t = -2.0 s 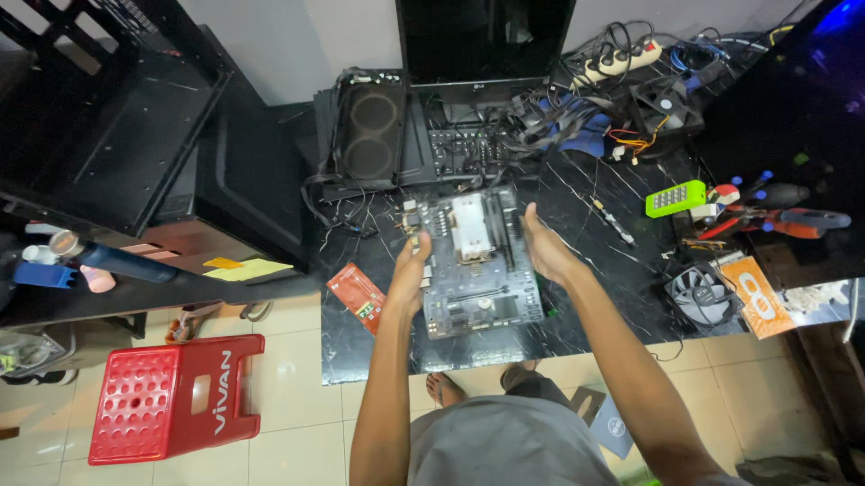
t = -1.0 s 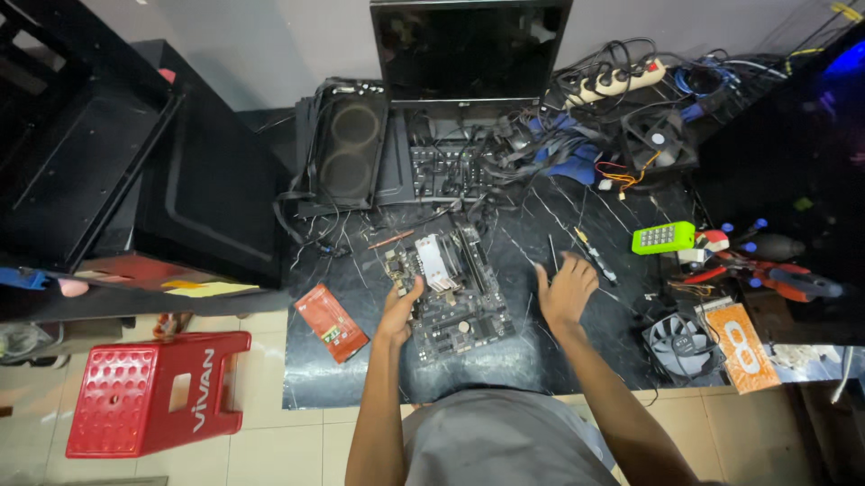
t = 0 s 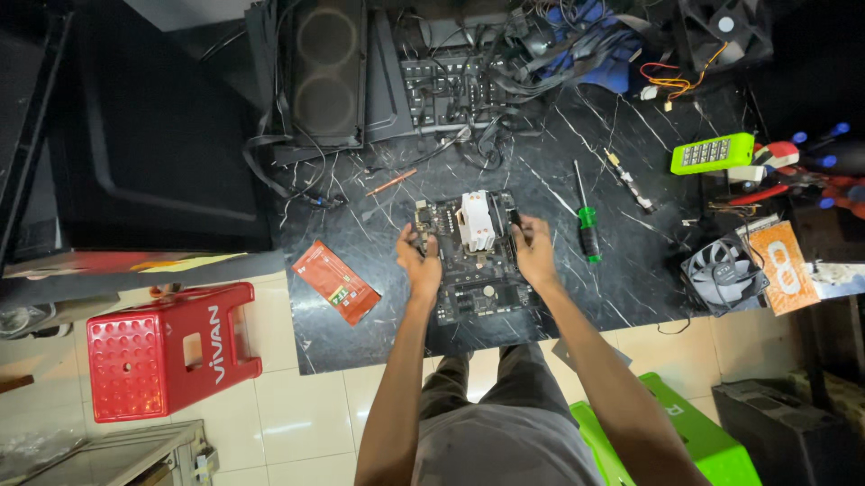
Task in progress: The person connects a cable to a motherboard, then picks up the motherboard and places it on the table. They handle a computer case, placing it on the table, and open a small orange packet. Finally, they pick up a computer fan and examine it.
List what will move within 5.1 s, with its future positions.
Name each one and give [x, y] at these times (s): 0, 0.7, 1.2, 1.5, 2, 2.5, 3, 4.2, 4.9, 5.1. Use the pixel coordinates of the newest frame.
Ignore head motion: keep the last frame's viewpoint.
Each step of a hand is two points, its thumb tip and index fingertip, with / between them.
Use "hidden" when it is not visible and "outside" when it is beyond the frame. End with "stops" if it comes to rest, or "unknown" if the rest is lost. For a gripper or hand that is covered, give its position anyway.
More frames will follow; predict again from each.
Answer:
left hand: [434, 235]/[410, 222] [430, 242]/[422, 226] [421, 244]/[408, 231] [394, 263]/[402, 256] [446, 284]/[433, 259] [514, 318]/[474, 254] [539, 318]/[510, 272] [652, 336]/[612, 290] [449, 247]/[415, 229] [449, 244]/[418, 216]
right hand: [512, 227]/[516, 221] [519, 236]/[521, 217] [543, 234]/[538, 220] [592, 237]/[574, 273] [508, 352]/[492, 337] [478, 456]/[465, 451] [476, 466]/[454, 422] [530, 481]/outside [546, 281]/[546, 281] [509, 268]/[536, 246]

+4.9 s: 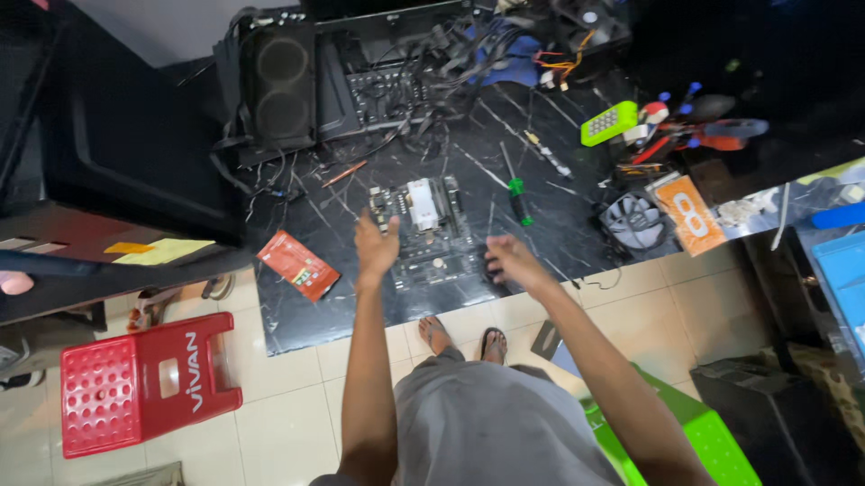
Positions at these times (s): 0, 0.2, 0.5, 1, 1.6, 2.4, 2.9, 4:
left hand: [397, 222]/[368, 212] [399, 223]/[370, 202] [403, 209]/[406, 189] [409, 224]/[402, 207] [405, 221]/[375, 192] [398, 244]/[364, 223] [558, 198]/[555, 172] [631, 211]/[622, 201]
right hand: [486, 246]/[490, 250] [454, 239]/[477, 221] [455, 216]/[463, 208] [452, 204]/[460, 198] [454, 203]/[462, 197] [465, 237]/[472, 230] [556, 232]/[563, 201] [649, 240]/[675, 232]

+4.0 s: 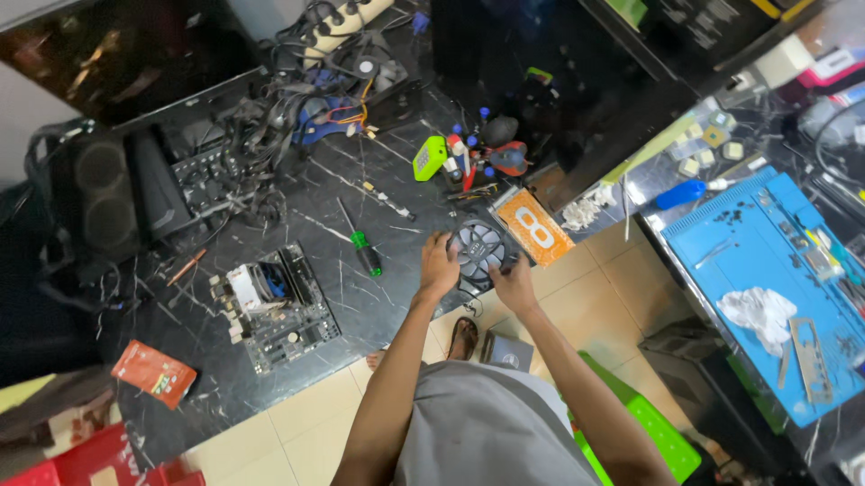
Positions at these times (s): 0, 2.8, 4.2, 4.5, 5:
left hand: [457, 248]/[453, 237] [205, 323]/[207, 316] [203, 309]/[190, 307] [220, 306]/[217, 304] [241, 318]/[222, 304]
right hand: [489, 269]/[517, 252] [243, 430]/[230, 458] [305, 275]/[311, 267] [307, 277]/[310, 266] [302, 283]/[308, 270]

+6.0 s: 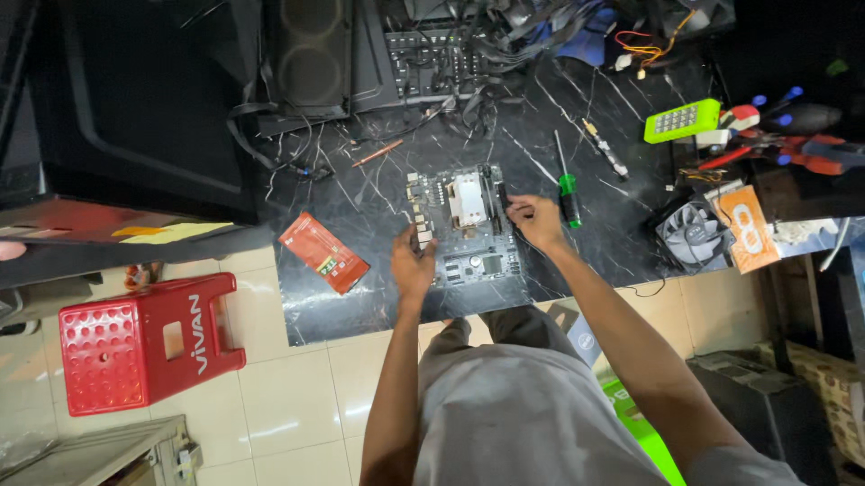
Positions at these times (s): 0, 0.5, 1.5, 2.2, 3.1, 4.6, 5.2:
motherboard with white CPU cooler: [462, 227] [471, 227] [479, 219] stops
metal I/O shield plate: hidden hidden outside outside outside [556, 257] [390, 223]
left hand: [437, 247]/[416, 232] [460, 234]/[423, 214] [686, 303]/[676, 309] outside outside [562, 285]/[559, 253] [390, 242]/[373, 234]
right hand: [507, 216]/[506, 201] [518, 224]/[510, 204] [722, 289]/[707, 301] outside outside [566, 269]/[576, 272] [397, 234]/[401, 239]

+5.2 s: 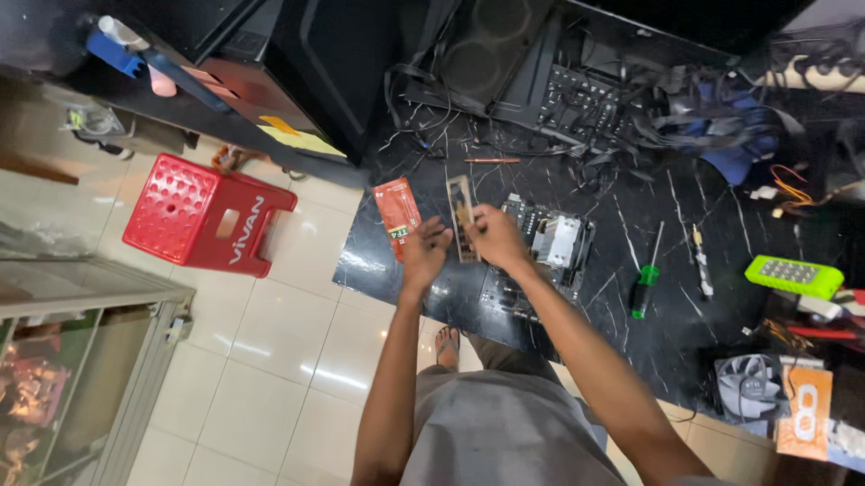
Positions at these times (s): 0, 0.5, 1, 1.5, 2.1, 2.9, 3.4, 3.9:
motherboard with white CPU cooler: [541, 259] [541, 259] [541, 259] [541, 259] [543, 266] [590, 274] [646, 271] [644, 258]
metal I/O shield plate: [464, 217] [440, 209] [449, 211] stops
left hand: [456, 233]/[444, 219] [441, 250]/[432, 236] [481, 275]/[478, 261] [523, 284]/[504, 255] [521, 254]/[498, 235] [550, 255]/[538, 230] [595, 255]/[587, 221] [540, 219]/[507, 199]
right hand: [465, 230]/[466, 236] [433, 235]/[445, 220] [509, 300]/[513, 287] [586, 328]/[599, 318] [595, 256]/[597, 252] [679, 270]/[639, 262] [746, 286]/[704, 277] [731, 263]/[697, 253]

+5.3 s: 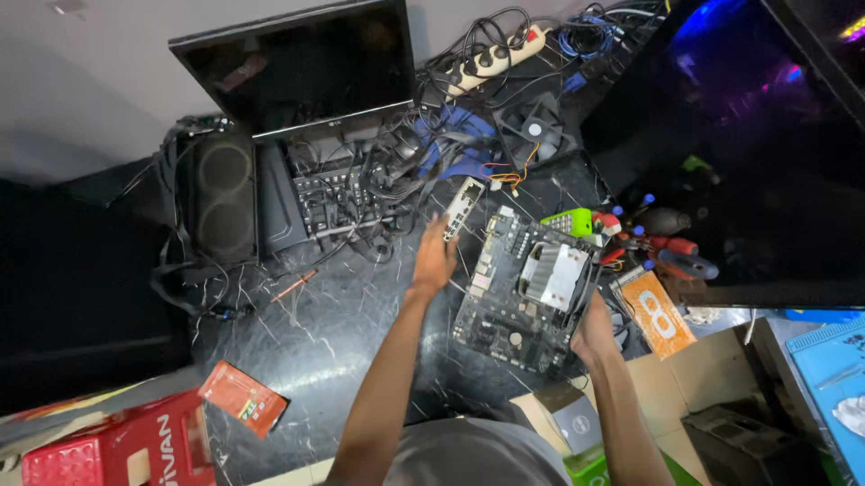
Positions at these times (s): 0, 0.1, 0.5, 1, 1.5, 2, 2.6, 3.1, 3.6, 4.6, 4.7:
motherboard with white CPU cooler: [524, 290] [521, 293] [552, 335] [578, 357] [572, 358] [558, 344] [494, 315] [476, 287] [469, 271] [470, 276] [471, 278]
green-handled screwdriver: hidden hidden [475, 280] [513, 258] [521, 239] [528, 238] [520, 230] stops
left hand: [459, 243]/[448, 217] [455, 258]/[443, 237] [494, 290]/[470, 288] [522, 264]/[501, 259] [531, 243]/[513, 227] [530, 247]/[512, 236] [444, 268]/[468, 240] [426, 271]/[426, 272] [429, 271]/[425, 266] [433, 280]/[431, 277] [433, 278]/[428, 277]
right hand: [584, 277]/[563, 274] [582, 285]/[559, 285] [605, 318]/[592, 342] [635, 365]/[616, 368] [636, 353]/[609, 352] [627, 335]/[595, 337] [531, 273]/[538, 286] [512, 242]/[514, 249] [498, 235]/[505, 225] [511, 257]/[512, 250] [512, 255]/[512, 242]

